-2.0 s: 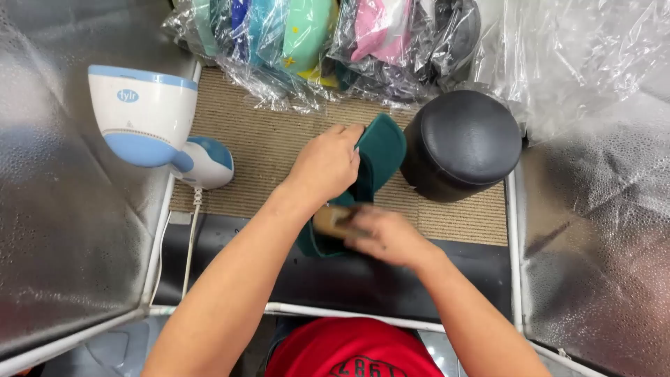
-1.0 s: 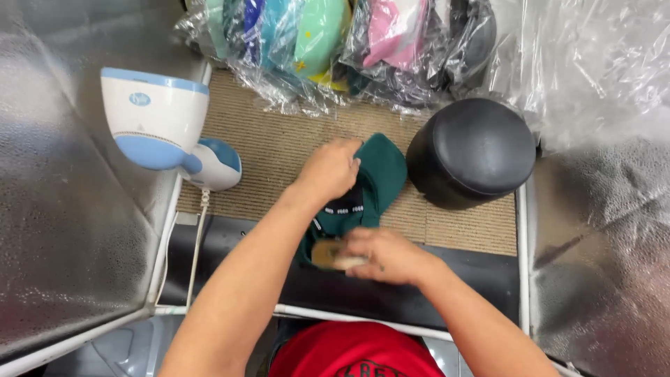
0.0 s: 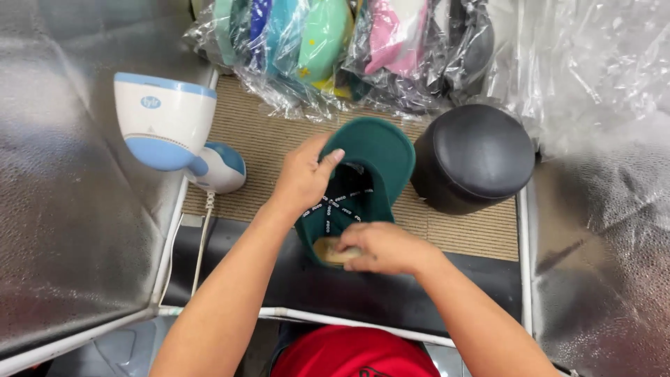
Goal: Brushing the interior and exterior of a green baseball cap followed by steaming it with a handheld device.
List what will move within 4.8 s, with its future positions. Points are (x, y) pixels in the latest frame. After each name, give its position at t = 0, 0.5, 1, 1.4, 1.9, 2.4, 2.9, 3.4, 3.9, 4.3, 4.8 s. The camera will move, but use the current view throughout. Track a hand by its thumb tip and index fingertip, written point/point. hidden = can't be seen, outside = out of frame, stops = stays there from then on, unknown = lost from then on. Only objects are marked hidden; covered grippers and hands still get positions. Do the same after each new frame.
green baseball cap: (356, 191) (354, 177) (351, 175) (331, 196) (332, 208) (332, 211) (332, 212) stops
wooden bristle brush: (337, 250) (339, 196) (340, 225) (378, 202) (346, 206) (333, 218) (366, 191) (385, 213) (380, 196) (352, 208) (362, 201)
left hand: (343, 147)/(342, 134) (326, 147)/(326, 142) (323, 143)/(322, 135) (298, 226)/(289, 218) (303, 251)/(291, 239) (302, 258)/(291, 246) (308, 271)/(293, 261) (299, 267)/(288, 257) (306, 271)/(293, 260) (310, 271)/(296, 260) (291, 233)/(288, 229)
right hand: (347, 268)/(343, 252) (348, 218)/(351, 203) (347, 244)/(341, 225) (379, 218)/(385, 192) (357, 230)/(357, 222) (344, 241)/(345, 226) (360, 220)/(366, 195) (380, 239)/(387, 215) (380, 214)/(387, 192) (354, 235)/(357, 216) (368, 228)/(367, 205)

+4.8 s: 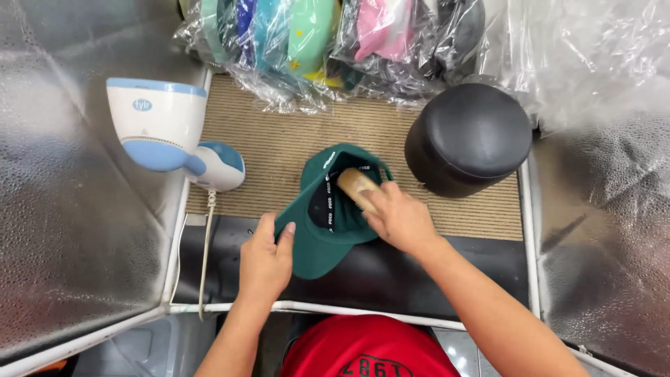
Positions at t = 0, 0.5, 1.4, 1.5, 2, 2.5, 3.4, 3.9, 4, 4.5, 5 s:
green baseball cap: (331, 207) (351, 206) (344, 197) (339, 197) (347, 203) (347, 209) (350, 225) (350, 226) (348, 222) (343, 225) (336, 202)
wooden bristle brush: (360, 191) (350, 185) (349, 203) (342, 227) (330, 207) (351, 170) (339, 220) (356, 173) (344, 194) (357, 179) (369, 172)
left hand: (291, 225)/(288, 222) (317, 247)/(320, 240) (321, 248)/(325, 238) (318, 248)/(322, 239) (318, 251)/(322, 240) (322, 255)/(321, 245) (321, 262)/(321, 246) (318, 268)/(317, 257) (315, 263)/(313, 250) (302, 252)/(309, 228) (316, 242)/(316, 240)
right hand: (368, 217)/(365, 194) (362, 192)/(358, 173) (349, 230)/(345, 207) (351, 245)/(345, 223) (343, 234)/(335, 200) (363, 184)/(364, 169) (356, 240)/(344, 218) (369, 189)/(367, 178) (357, 221)/(357, 196) (363, 206)/(366, 181) (368, 197)/(374, 173)

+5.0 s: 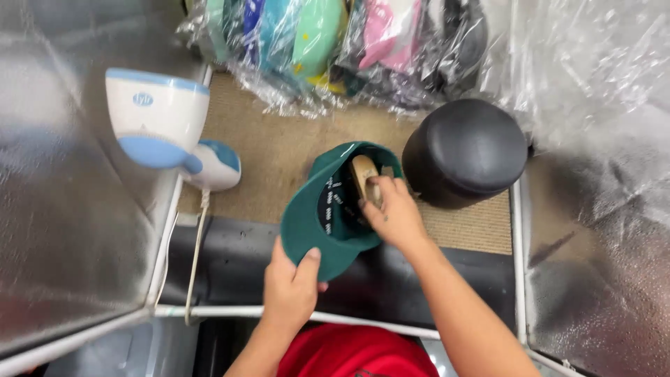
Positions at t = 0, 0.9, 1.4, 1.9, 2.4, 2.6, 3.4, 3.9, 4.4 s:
green baseball cap: (335, 209) (333, 211) (332, 198) (327, 196) (321, 199) (329, 196) (356, 186) (356, 182) (365, 184)
wooden bristle brush: (366, 180) (368, 189) (365, 184) (323, 219) (368, 196) (346, 210) (350, 188) (335, 207) (332, 231)
left hand: (313, 249)/(313, 246) (296, 243)/(298, 223) (301, 217)/(300, 215) (297, 212)/(299, 227) (286, 221)/(290, 233) (295, 214)/(295, 222) (341, 161)/(335, 157) (340, 158)/(332, 151) (347, 163)/(341, 155)
right hand: (365, 205)/(372, 181) (366, 205)/(378, 187) (366, 207)/(373, 194) (328, 239)/(325, 214) (360, 221)/(372, 204) (349, 237)/(356, 218) (356, 215)/(359, 199) (347, 220)/(348, 208) (343, 246)/(342, 234)

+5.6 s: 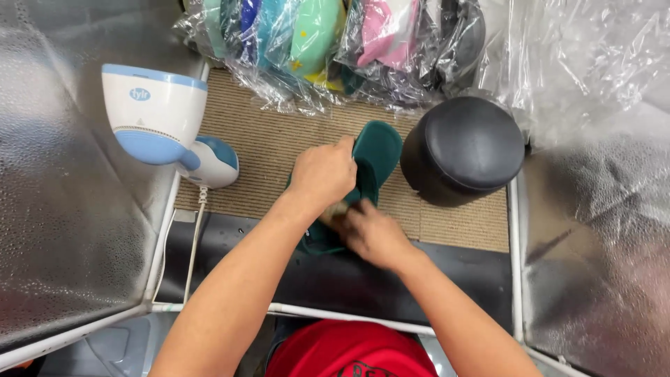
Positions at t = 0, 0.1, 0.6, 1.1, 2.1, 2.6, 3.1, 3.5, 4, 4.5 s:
green baseball cap: (360, 185) (355, 189) (351, 188) (359, 181) (365, 181) (353, 180) (353, 180) (354, 186) (347, 178) (313, 160)
wooden bristle brush: (338, 218) (333, 247) (323, 233) (345, 208) (331, 224) (352, 224) (342, 233) (344, 217) (332, 204) (354, 197)
left hand: (347, 160)/(345, 153) (348, 160)/(341, 150) (338, 156)/(331, 154) (345, 149)/(337, 149) (357, 155)/(353, 147) (342, 153)/(338, 146) (337, 155)/(328, 148) (341, 153)/(332, 154) (328, 149)/(323, 146) (273, 153)/(273, 154)
right hand: (348, 241)/(347, 226) (345, 263)/(340, 252) (334, 255)/(334, 242) (352, 229)/(349, 213) (341, 239)/(342, 227) (364, 248)/(360, 232) (360, 248)/(355, 236) (358, 236)/(353, 219) (343, 224)/(343, 214) (370, 225)/(369, 203)

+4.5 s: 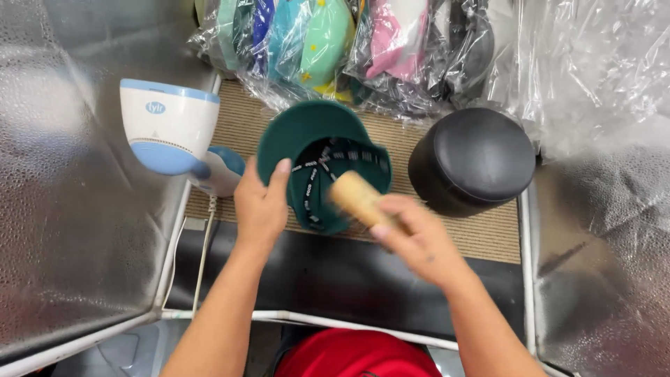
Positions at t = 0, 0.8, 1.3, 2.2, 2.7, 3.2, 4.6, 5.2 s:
green baseball cap: (322, 165) (321, 204) (316, 204) (358, 215) (368, 214) (369, 215) (339, 190) (340, 195)
wooden bristle brush: (362, 203) (354, 196) (399, 206) (345, 160) (313, 204) (308, 203) (405, 193) (407, 208)
left hand: (283, 159)/(282, 159) (303, 250)/(313, 253) (298, 248)/(303, 243) (336, 253)/(339, 254) (338, 255)/(338, 255) (337, 255)/(336, 253) (327, 249)/(318, 232) (324, 238)/(322, 227)
right hand: (379, 231)/(378, 210) (359, 220)/(360, 201) (403, 230)/(411, 197) (354, 184)/(343, 165) (332, 226)/(315, 212) (324, 228)/(310, 216) (397, 218)/(402, 196) (398, 237)/(401, 215)

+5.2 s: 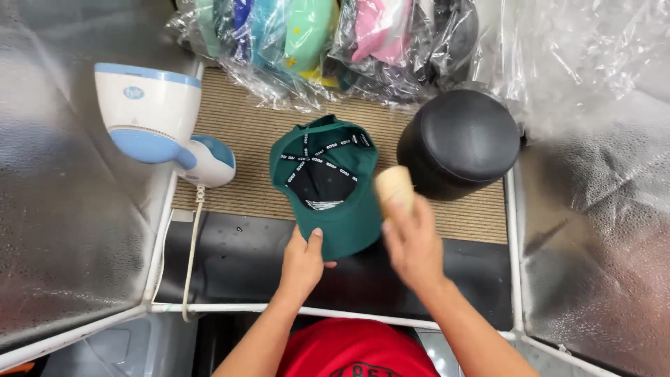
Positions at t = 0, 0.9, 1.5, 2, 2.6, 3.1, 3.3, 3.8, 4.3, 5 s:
green baseball cap: (329, 184) (334, 192) (336, 208) (337, 210) (319, 209) (332, 202) (357, 216) (391, 228) (451, 156) (371, 182)
wooden bristle brush: (395, 194) (374, 189) (382, 184) (332, 212) (408, 213) (434, 219) (441, 227) (467, 254) stops
black cylindrical hat form: (459, 143) (459, 143) (459, 143) (459, 143) (459, 143) (459, 143) (459, 143) (459, 143) (459, 136) (372, 155)
left hand: (314, 228)/(312, 217) (323, 243)/(326, 232) (317, 255)/(319, 242) (308, 250)/(311, 236) (276, 230)/(278, 209) (305, 249)/(308, 223) (340, 305)/(369, 296) (348, 168)/(357, 142) (442, 98)/(434, 105) (333, 126)/(332, 139)
right hand: (388, 223)/(389, 201) (384, 215)/(384, 188) (380, 207)/(383, 182) (343, 232)/(335, 214) (425, 221)/(419, 205) (437, 220)/(428, 210) (406, 178)/(397, 159) (445, 214)/(438, 180) (507, 118)/(511, 113) (398, 143)/(406, 123)

